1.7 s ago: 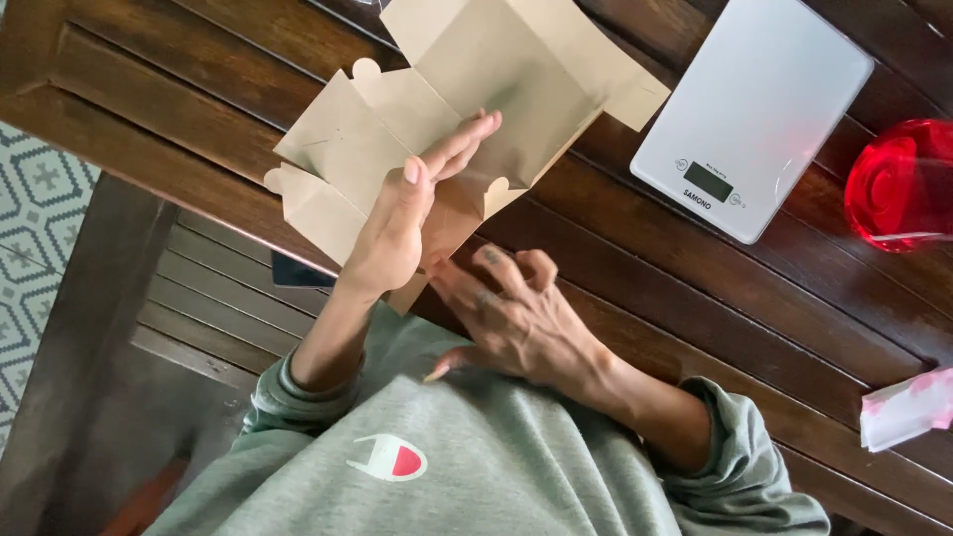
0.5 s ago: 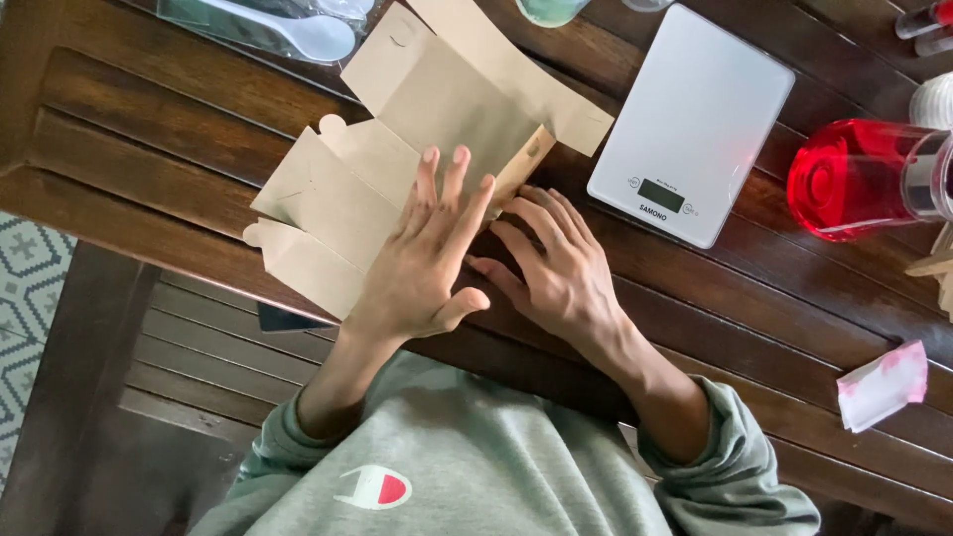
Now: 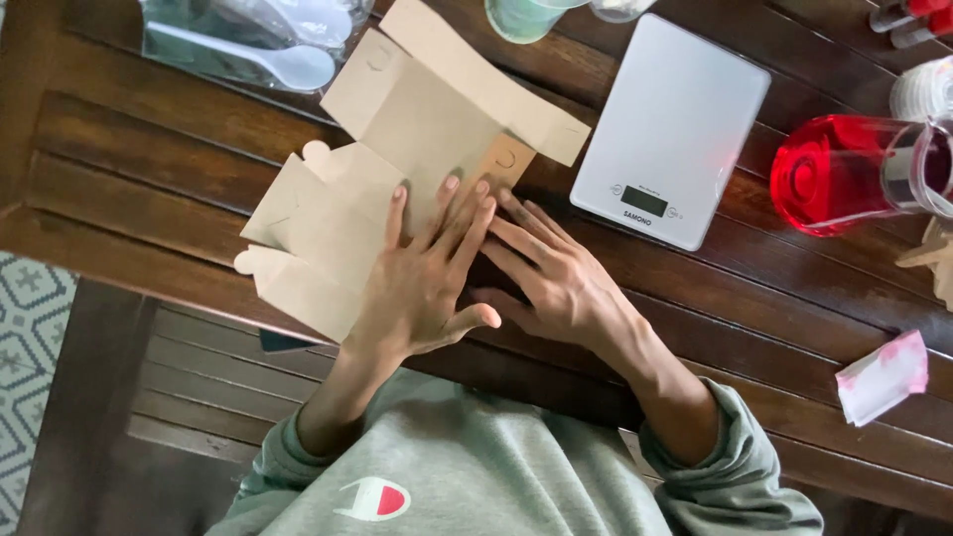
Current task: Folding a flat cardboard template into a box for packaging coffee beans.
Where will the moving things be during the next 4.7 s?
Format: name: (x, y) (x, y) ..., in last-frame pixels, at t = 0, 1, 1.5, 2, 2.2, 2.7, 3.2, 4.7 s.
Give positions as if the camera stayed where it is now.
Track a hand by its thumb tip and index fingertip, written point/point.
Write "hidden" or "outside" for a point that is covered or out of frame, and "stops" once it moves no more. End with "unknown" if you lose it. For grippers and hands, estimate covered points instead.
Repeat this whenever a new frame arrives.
left hand: (506, 327)/(493, 198) (502, 318)/(490, 198) (480, 326)/(482, 197) (442, 319)/(459, 188) (407, 318)/(461, 185) (364, 315)/(449, 187) (377, 312)/(456, 187) (492, 287)/(477, 217)
right hand: (477, 297)/(478, 236) (471, 271)/(521, 163) (461, 309)/(490, 206) (435, 332)/(464, 235) (432, 346)/(449, 252) (423, 384)/(430, 281) (415, 433)/(398, 347) (500, 213)/(534, 154)

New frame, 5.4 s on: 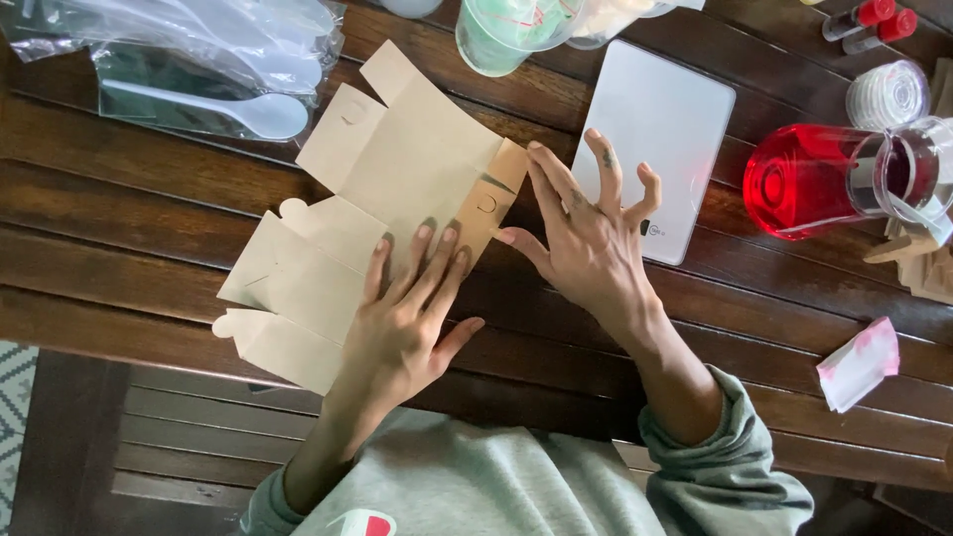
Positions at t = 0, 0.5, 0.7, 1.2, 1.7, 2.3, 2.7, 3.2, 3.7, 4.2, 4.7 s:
brown cardboard box template: (381, 223) (383, 223) (385, 224) (388, 229) (388, 232) (391, 234) (394, 244) (394, 249) (395, 266) (382, 305) (381, 286)
left hand: (482, 315)/(466, 249) (485, 317)/(466, 248) (484, 316)/(467, 251) (485, 319)/(468, 254) (486, 319)/(471, 254) (476, 326)/(463, 261) (324, 410)/(353, 345) (272, 312)/(236, 279) (286, 331)/(261, 320) (387, 426)/(371, 455) (482, 441)/(481, 378)
right hand: (494, 232)/(536, 156) (489, 252)/(529, 182) (487, 259)/(517, 204) (497, 230)/(527, 171) (489, 251)/(528, 192) (472, 277)/(501, 221) (468, 300)/(482, 213) (483, 289)/(497, 237) (533, 231)/(512, 244) (487, 181)/(449, 201) (406, 199)/(336, 194)

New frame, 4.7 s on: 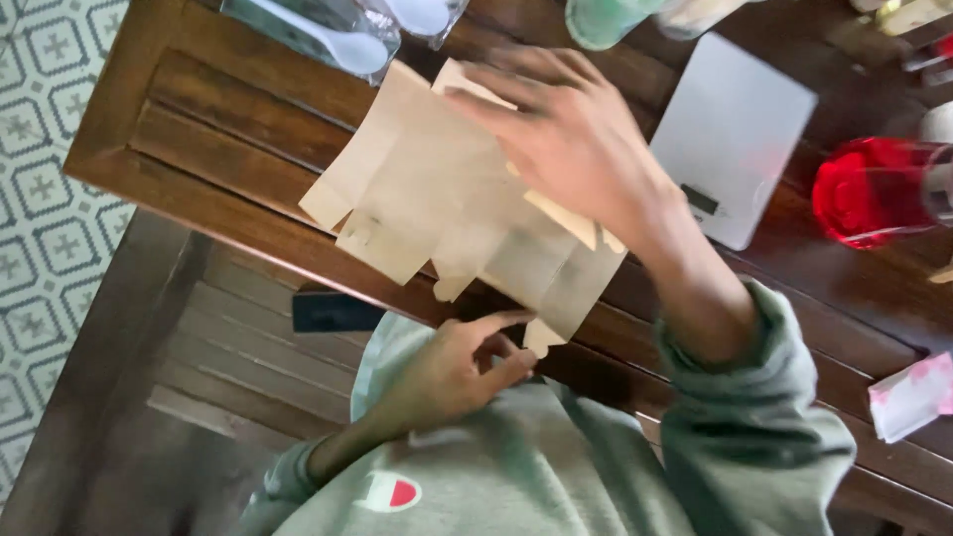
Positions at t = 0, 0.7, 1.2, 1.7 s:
brown cardboard box template: (469, 201) (464, 213) (453, 224) (404, 198)
left hand: (536, 362)/(534, 319) (499, 353)/(508, 326) (475, 366)/(472, 269) (457, 326)/(432, 234)
right hand: (507, 126)/(454, 104) (522, 321)/(509, 313) (548, 253)/(522, 255) (581, 242)/(610, 247)

